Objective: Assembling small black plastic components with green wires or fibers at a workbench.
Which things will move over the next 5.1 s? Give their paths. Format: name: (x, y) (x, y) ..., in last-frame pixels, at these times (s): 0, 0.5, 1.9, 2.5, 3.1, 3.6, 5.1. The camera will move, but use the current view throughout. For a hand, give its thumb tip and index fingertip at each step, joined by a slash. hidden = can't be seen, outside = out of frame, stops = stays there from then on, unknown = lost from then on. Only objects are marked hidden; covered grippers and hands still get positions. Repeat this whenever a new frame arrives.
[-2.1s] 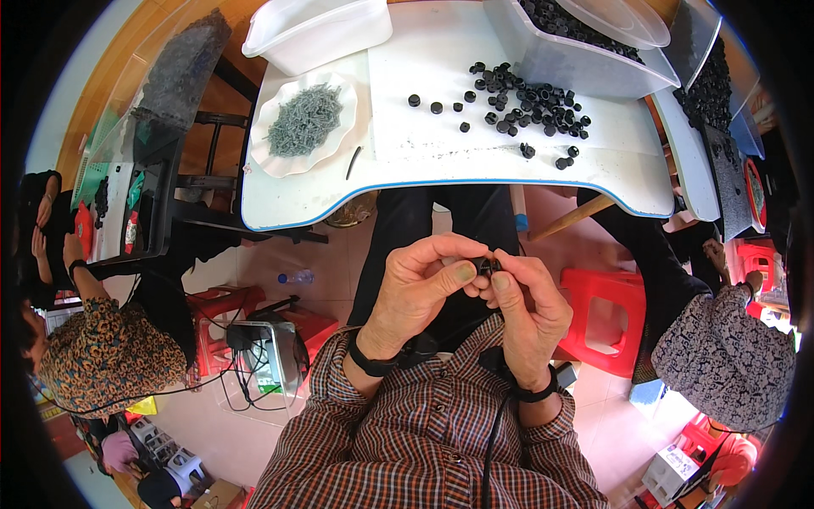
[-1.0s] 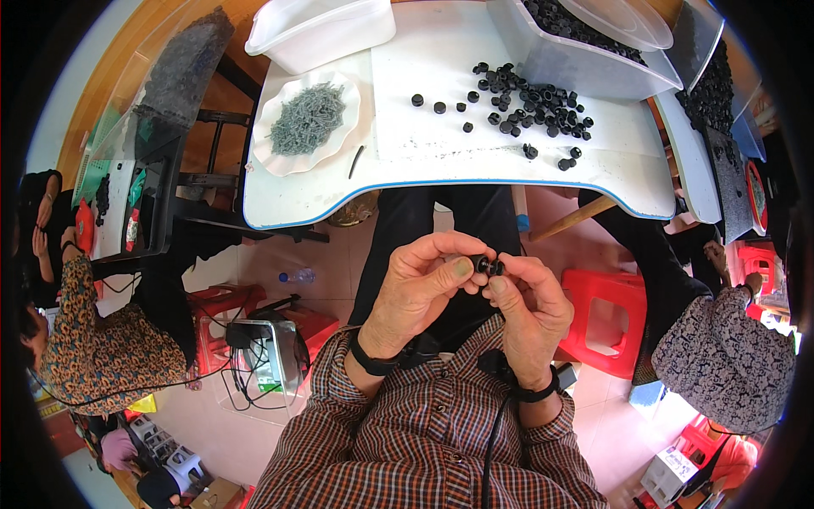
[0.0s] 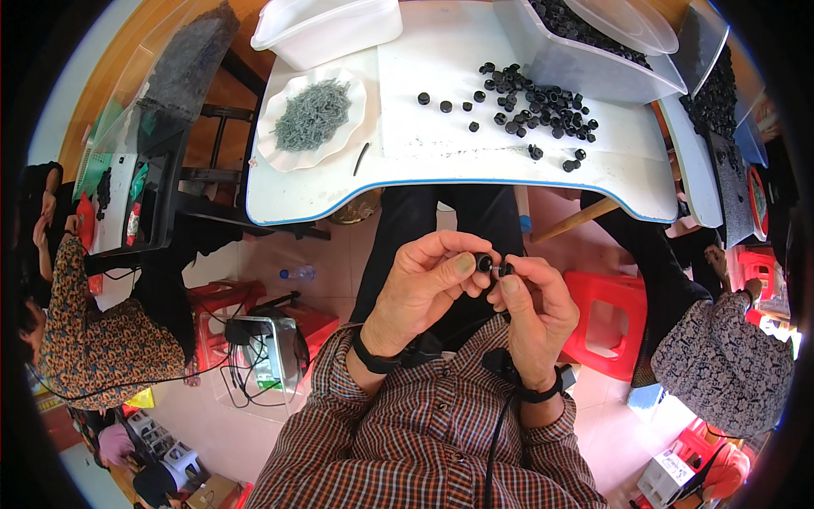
small black plastic insert: (506, 270) (501, 270) (496, 277) (501, 266) (491, 256) (497, 248) hidden
left hand: (460, 257)/(481, 241) (453, 252)/(476, 234) (451, 258)/(468, 239) (462, 253)/(479, 235) (468, 244)/(483, 231) (471, 253)/(486, 240) (474, 278)/(478, 249)
right hand: (505, 281)/(510, 260) (498, 286)/(509, 266) (494, 292)/(504, 272) (503, 282)/(508, 266) (494, 265)/(495, 248) (499, 258)/(499, 242) unknown

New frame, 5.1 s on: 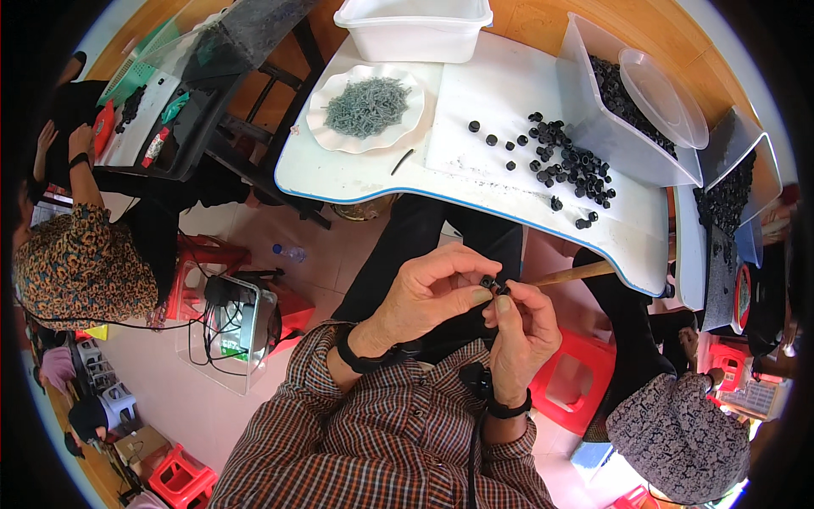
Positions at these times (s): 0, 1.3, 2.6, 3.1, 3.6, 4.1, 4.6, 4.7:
left hand: (482, 298)/(494, 273) (483, 300)/(493, 276) (485, 302)/(496, 275) (488, 306)/(500, 280) (486, 305)/(497, 277) (486, 303)/(497, 273) (471, 283)/(489, 265) (468, 278)/(488, 262)

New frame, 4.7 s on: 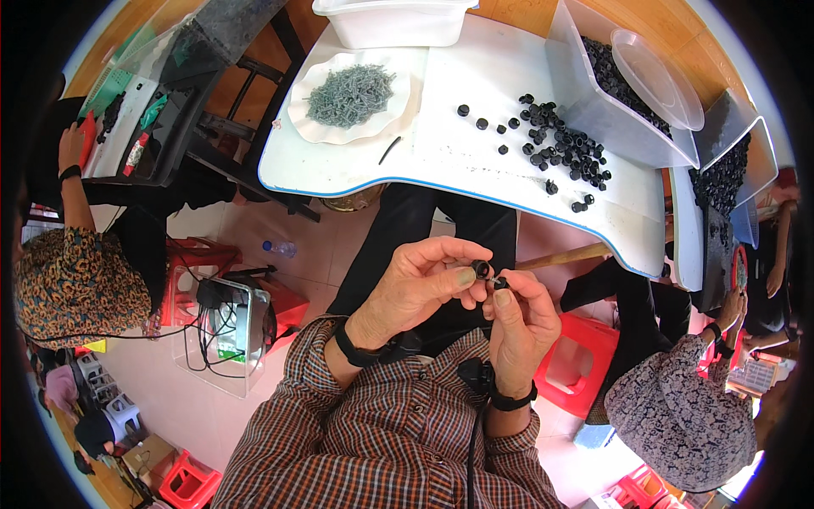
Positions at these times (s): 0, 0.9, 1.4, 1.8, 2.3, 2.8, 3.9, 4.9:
small black plastic insert: (500, 282) (492, 282) (490, 278) (490, 280) (487, 279) (483, 274) (493, 282) (502, 285)
left hand: (464, 269)/(485, 252) (457, 265)/(478, 256) (458, 262)/(476, 252) (452, 257)/(475, 251) (454, 258)/(477, 249) (459, 263)/(478, 248) (468, 275)/(483, 258) (470, 283)/(487, 264)
right hand: (500, 293)/(505, 274) (487, 294)/(500, 274) (486, 290)/(496, 271) (485, 292)/(497, 272) (483, 290)/(493, 271) (482, 289)/(495, 270) (492, 293)/(498, 271) (507, 292)/(499, 273)

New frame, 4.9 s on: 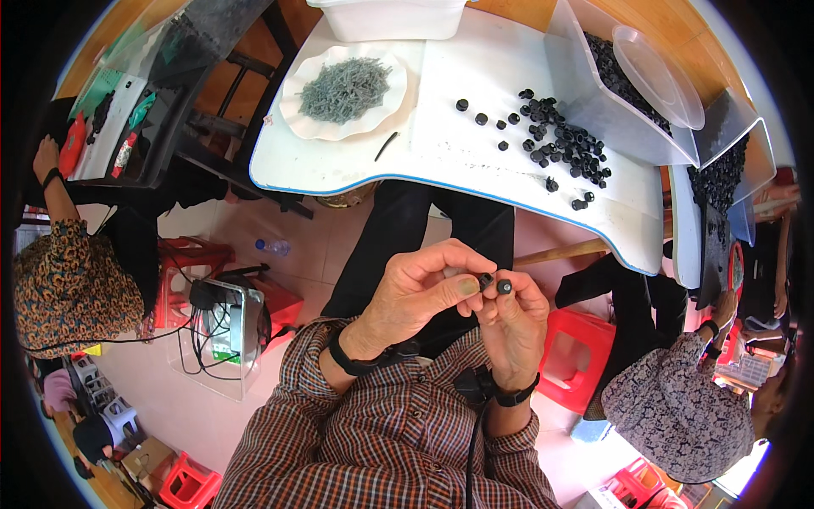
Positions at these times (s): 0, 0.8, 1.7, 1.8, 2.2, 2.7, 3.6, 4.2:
small black plastic insert: (504, 286) (508, 295) (510, 283) (508, 282) (497, 284) (496, 283) (485, 283) (486, 282)
right hand: (508, 293)/(500, 274) (512, 299)/(507, 284) (513, 295)/(509, 273) (513, 292)/(508, 272) (508, 289)/(504, 271) (507, 285)/(498, 270) (476, 296)/(496, 272) (483, 293)/(496, 272)

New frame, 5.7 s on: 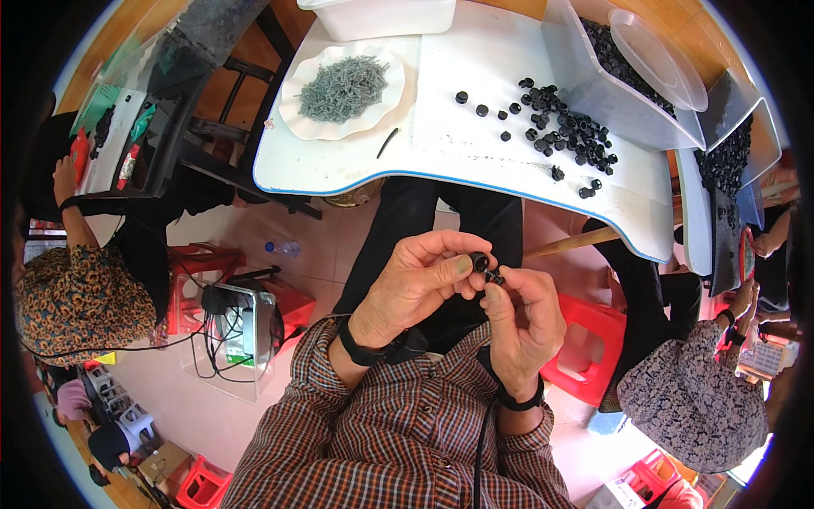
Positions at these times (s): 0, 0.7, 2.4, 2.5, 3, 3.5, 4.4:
black plastic cap: (478, 262) (481, 266) (488, 270) stops
left hand: (461, 259)/(483, 245) (464, 264)/(483, 248) (476, 278)/(485, 259) (477, 278)/(486, 259) (478, 281)/(488, 263) (481, 283)/(494, 261) (481, 278)/(495, 258)

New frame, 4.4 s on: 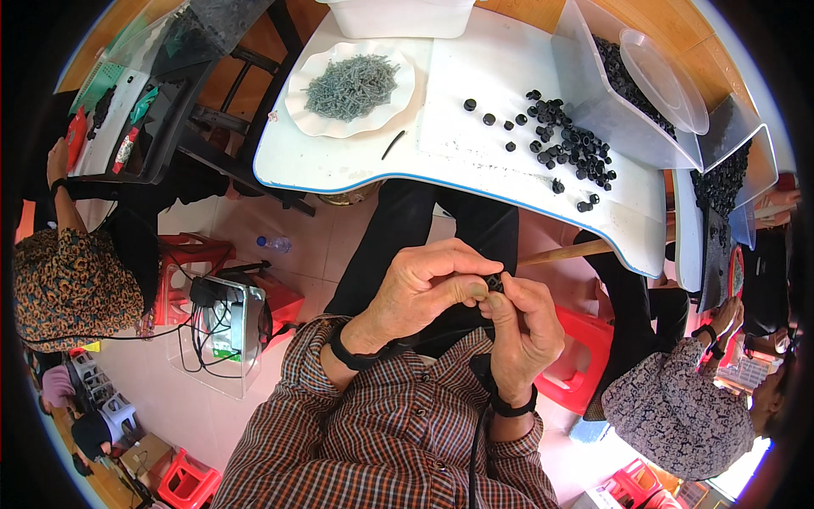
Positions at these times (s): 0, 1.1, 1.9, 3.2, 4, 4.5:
left hand: (481, 285)/(496, 266) (471, 257)/(493, 256) unknown

